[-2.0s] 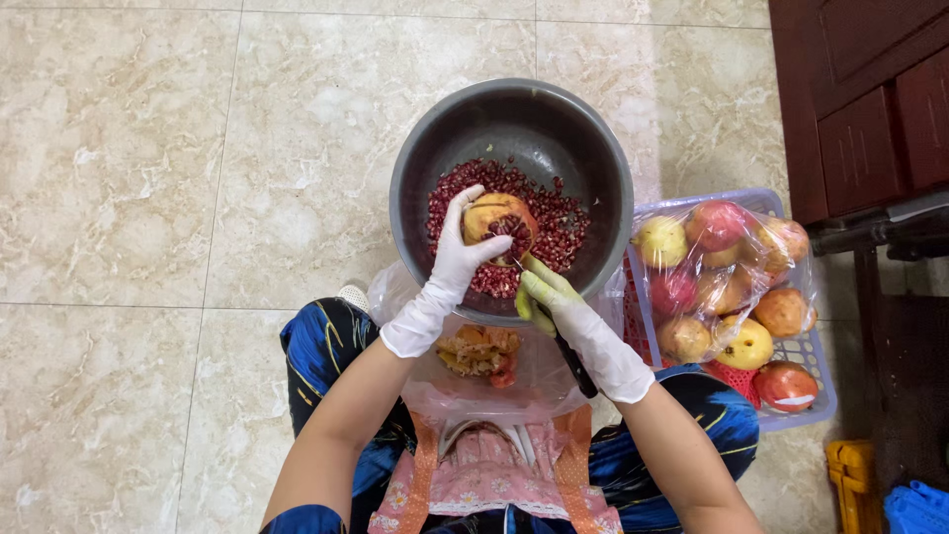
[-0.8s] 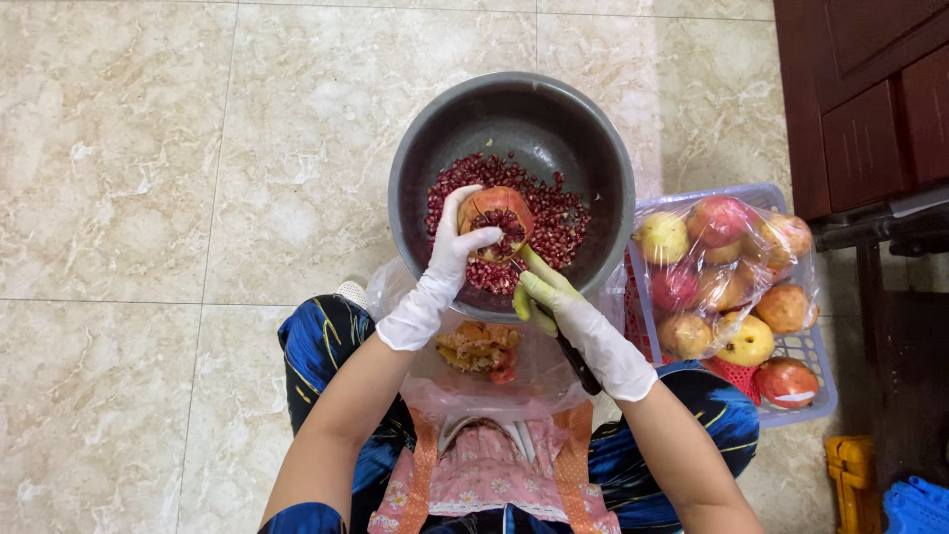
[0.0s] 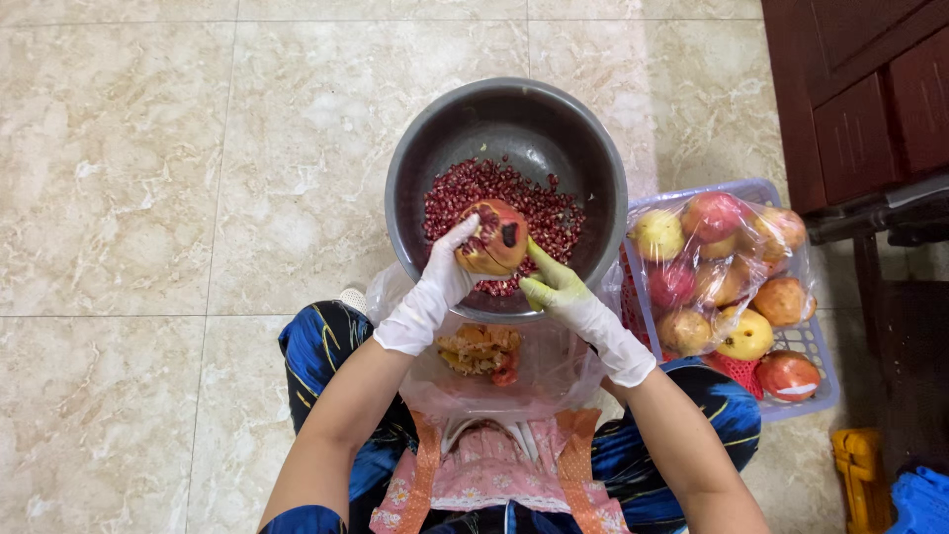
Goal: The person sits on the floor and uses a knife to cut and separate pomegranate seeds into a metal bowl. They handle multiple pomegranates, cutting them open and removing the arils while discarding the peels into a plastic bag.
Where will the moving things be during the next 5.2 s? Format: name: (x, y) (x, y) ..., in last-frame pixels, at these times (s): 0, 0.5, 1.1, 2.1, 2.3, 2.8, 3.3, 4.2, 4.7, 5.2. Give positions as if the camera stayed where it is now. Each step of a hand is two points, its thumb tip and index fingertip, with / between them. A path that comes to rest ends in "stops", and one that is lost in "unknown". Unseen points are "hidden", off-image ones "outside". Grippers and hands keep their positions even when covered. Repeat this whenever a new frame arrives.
red-yellow pomegranate: (491, 239) (489, 222) (492, 225) (494, 223) (506, 236) (512, 235) (502, 243) (508, 235) (508, 244) (498, 228)
black-handled knife: (554, 329) (551, 332) (558, 324) (571, 318) (529, 309) (542, 300) (551, 303) (550, 317) (535, 257) (571, 296)
left hand: (471, 217)/(498, 219) (488, 235)/(462, 195) (504, 234)/(479, 195) (484, 212)/(476, 201) (519, 235)/(489, 212) (524, 254)/(486, 210) (471, 214)/(495, 230) (478, 218)/(489, 223) (498, 227)/(497, 233) (467, 211)/(472, 220)
right hand: (522, 285)/(528, 236) (514, 279)/(508, 243) (518, 271)/(517, 239) (545, 238)/(554, 218) (532, 215)/(517, 228) (544, 203)/(524, 242) (521, 234)/(516, 229) (504, 257)/(502, 241) (506, 255)/(510, 244) (538, 245)/(535, 238)

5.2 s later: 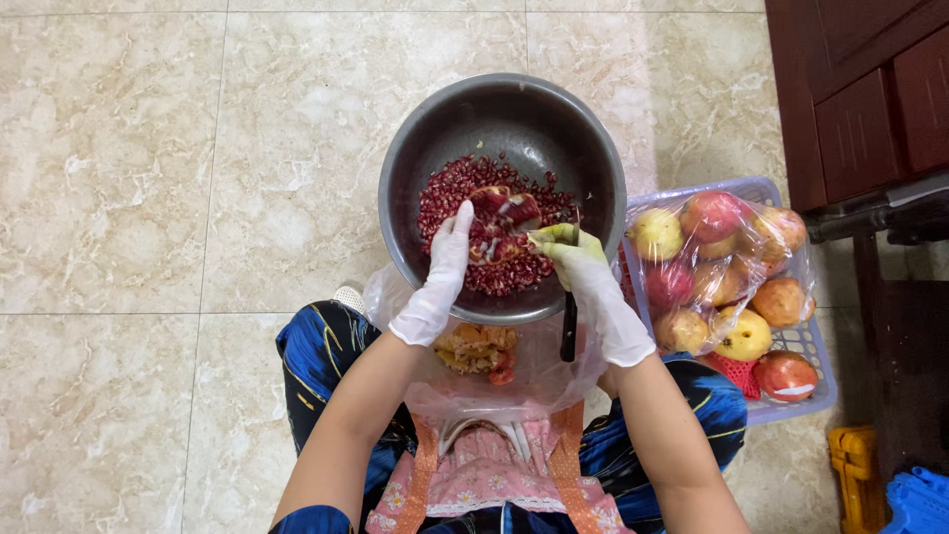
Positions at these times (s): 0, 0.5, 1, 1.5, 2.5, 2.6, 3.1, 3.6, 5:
red-yellow pomegranate: (498, 224) (488, 216) (488, 216) (488, 216) (488, 216) (488, 216) (471, 205) (499, 199) (509, 205)
black-handled knife: (571, 294) (568, 295) (573, 295) (569, 297) (585, 300) (597, 293) (537, 340) (542, 347) (590, 228)
small scrap of pomegranate pith: (531, 236) (531, 244) (535, 245) (535, 246) (540, 249) (550, 251) (492, 328) hidden hidden
left hand: (467, 206)/(472, 216) (531, 249)/(528, 244) (528, 257)/(527, 244) (533, 255)/(529, 253) (505, 261)/(524, 253) (496, 248)/(508, 243) (456, 235)/(463, 227) (502, 227)/(493, 214) (483, 206)/(504, 206)
right hand: (538, 242)/(535, 235) (544, 250)/(536, 243) (544, 247)/(544, 241) (544, 249)/(535, 244) (551, 246)/(556, 248) (552, 248)/(560, 248) (501, 331)/(495, 333) (497, 318)/(499, 318) (547, 268)/(557, 236)

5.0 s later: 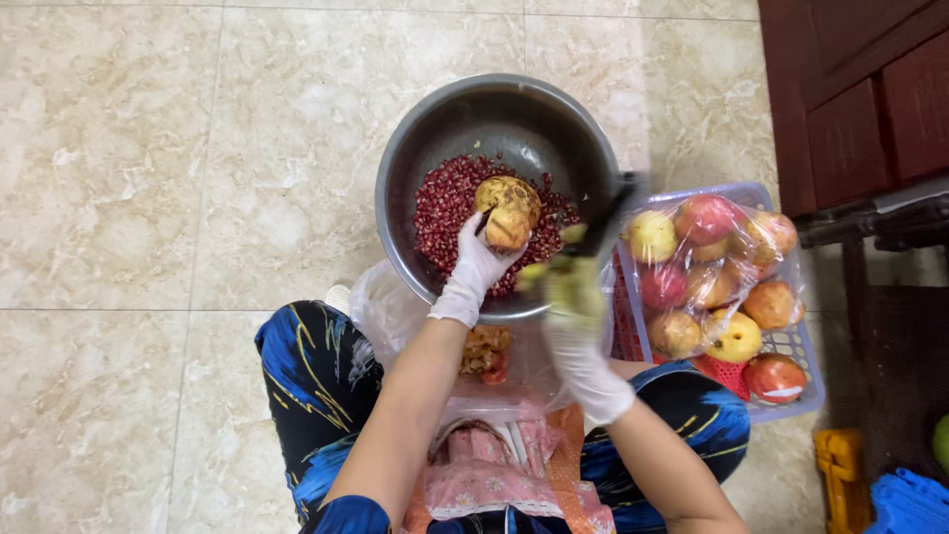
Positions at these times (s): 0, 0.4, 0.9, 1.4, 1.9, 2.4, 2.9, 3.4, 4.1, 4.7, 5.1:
black-handled knife: (593, 237) (514, 268) (531, 268) (567, 250) (547, 252) (530, 266) (530, 260) (549, 261) (516, 252) (516, 267) (534, 255)
left hand: (481, 213)/(501, 213) (488, 218)/(511, 215) (498, 219)/(517, 216) (493, 219)/(509, 214) (494, 220)/(514, 217) (501, 234)/(516, 222) (510, 215)/(515, 211) (491, 225)/(504, 219) (476, 216)/(490, 205) (498, 222)/(521, 221) (499, 218)/(515, 216)
right hand: (551, 277)/(561, 245) (514, 293)/(506, 297) (516, 292)/(512, 294) (540, 288)/(540, 292) (547, 298)/(548, 285) (534, 290)/(527, 287) (523, 282)/(512, 286) (533, 277)/(531, 272) (523, 278)/(514, 286) (515, 299)/(506, 308) (539, 292)/(532, 287)

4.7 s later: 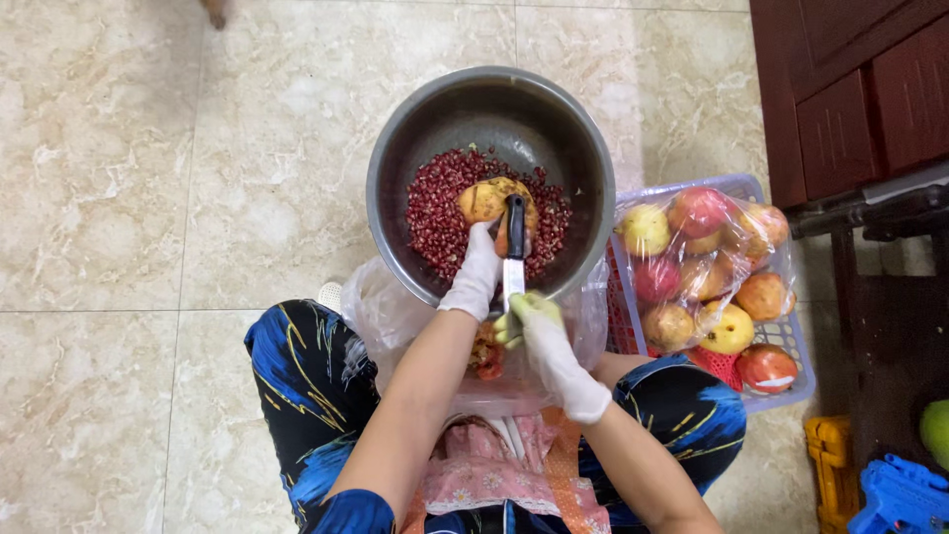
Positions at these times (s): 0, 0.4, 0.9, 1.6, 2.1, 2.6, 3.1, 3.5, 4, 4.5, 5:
black-handled knife: (513, 260) (531, 248) (517, 259) (573, 234) (553, 233) (531, 242) (521, 242) (507, 257) (539, 259) (567, 223) (529, 234)
left hand: (493, 213)/(516, 211) (494, 209)/(510, 207) (492, 213)/(508, 213) (496, 235)/(498, 235) (496, 230)/(502, 223) (492, 208)/(499, 203) (479, 216)/(482, 205) (476, 202)/(495, 200) (501, 219)/(500, 206) (510, 231)/(498, 214) (484, 217)/(496, 209)
right hand: (512, 292)/(503, 302) (537, 286)/(530, 281) (517, 291)/(507, 293) (550, 275)/(540, 265) (552, 277)/(541, 277) (536, 262)/(526, 269) (524, 270)/(511, 275) (506, 294)/(495, 297) (515, 281)/(509, 277) (551, 281)/(543, 272) (545, 274)/(537, 270)

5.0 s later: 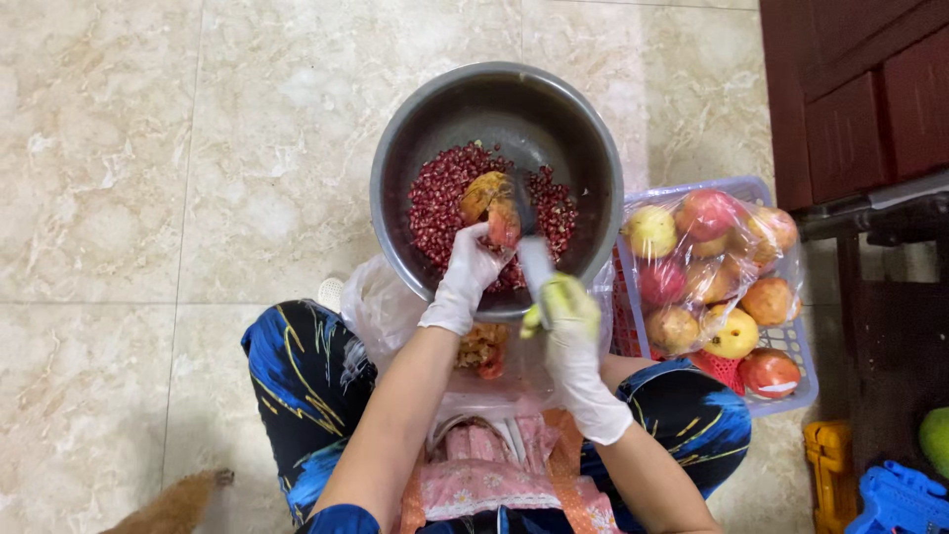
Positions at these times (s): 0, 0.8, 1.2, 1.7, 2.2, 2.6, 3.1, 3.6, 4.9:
red-yellow pomegranate: (492, 206) (488, 221) (495, 207) (496, 213) (499, 218) (498, 208) (502, 211) (509, 213) (520, 190)
black-handled knife: (532, 245) (534, 254) (531, 249) (507, 270) (533, 259) (518, 261) (516, 255) (607, 222) (601, 249)
left hand: (487, 225)/(499, 217) (481, 207)/(491, 203) (491, 230)/(492, 203) (475, 206)/(495, 207) (484, 211)/(497, 207) (480, 217)/(499, 206) (491, 224)/(496, 214) (499, 219)/(501, 217) (533, 211)/(531, 204)
right hand: (548, 285)/(539, 281) (541, 275)/(532, 278) (528, 283)/(518, 284) (510, 299)/(498, 304) (519, 291)/(511, 291) (526, 293)/(513, 290) (516, 285)/(504, 290) (571, 269)/(557, 256) (615, 281)/(603, 277)

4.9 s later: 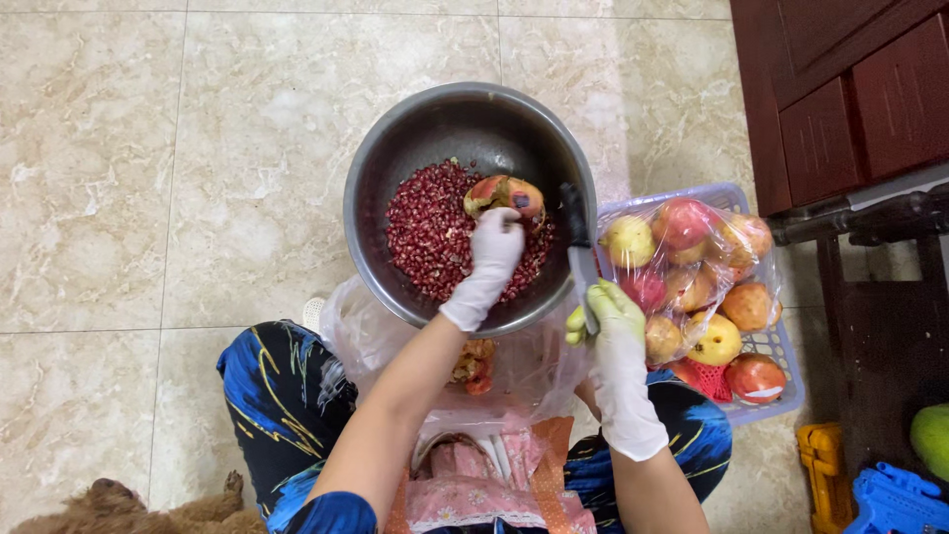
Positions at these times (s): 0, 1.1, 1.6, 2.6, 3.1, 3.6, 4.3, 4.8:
red-yellow pomegranate: (503, 199) (478, 220) (473, 218) (485, 214) stops
black-handled knife: (581, 255) hidden (506, 261) (548, 249) (571, 235) (518, 255) (531, 258) (554, 250)
left hand: (516, 219)/(515, 212) (464, 220)/(485, 215) (463, 216)/(480, 211) (470, 226)/(487, 218) (471, 223)/(485, 216) (475, 229)/(487, 213) (464, 251)/(466, 240) (495, 227)/(488, 171)
right hand: (596, 287)/(585, 283) (547, 298)/(544, 282) (514, 300)/(501, 306) (514, 295)/(503, 293) (522, 290)/(516, 299) (525, 294)/(515, 289) (541, 283)/(526, 281) (558, 278)/(547, 274)

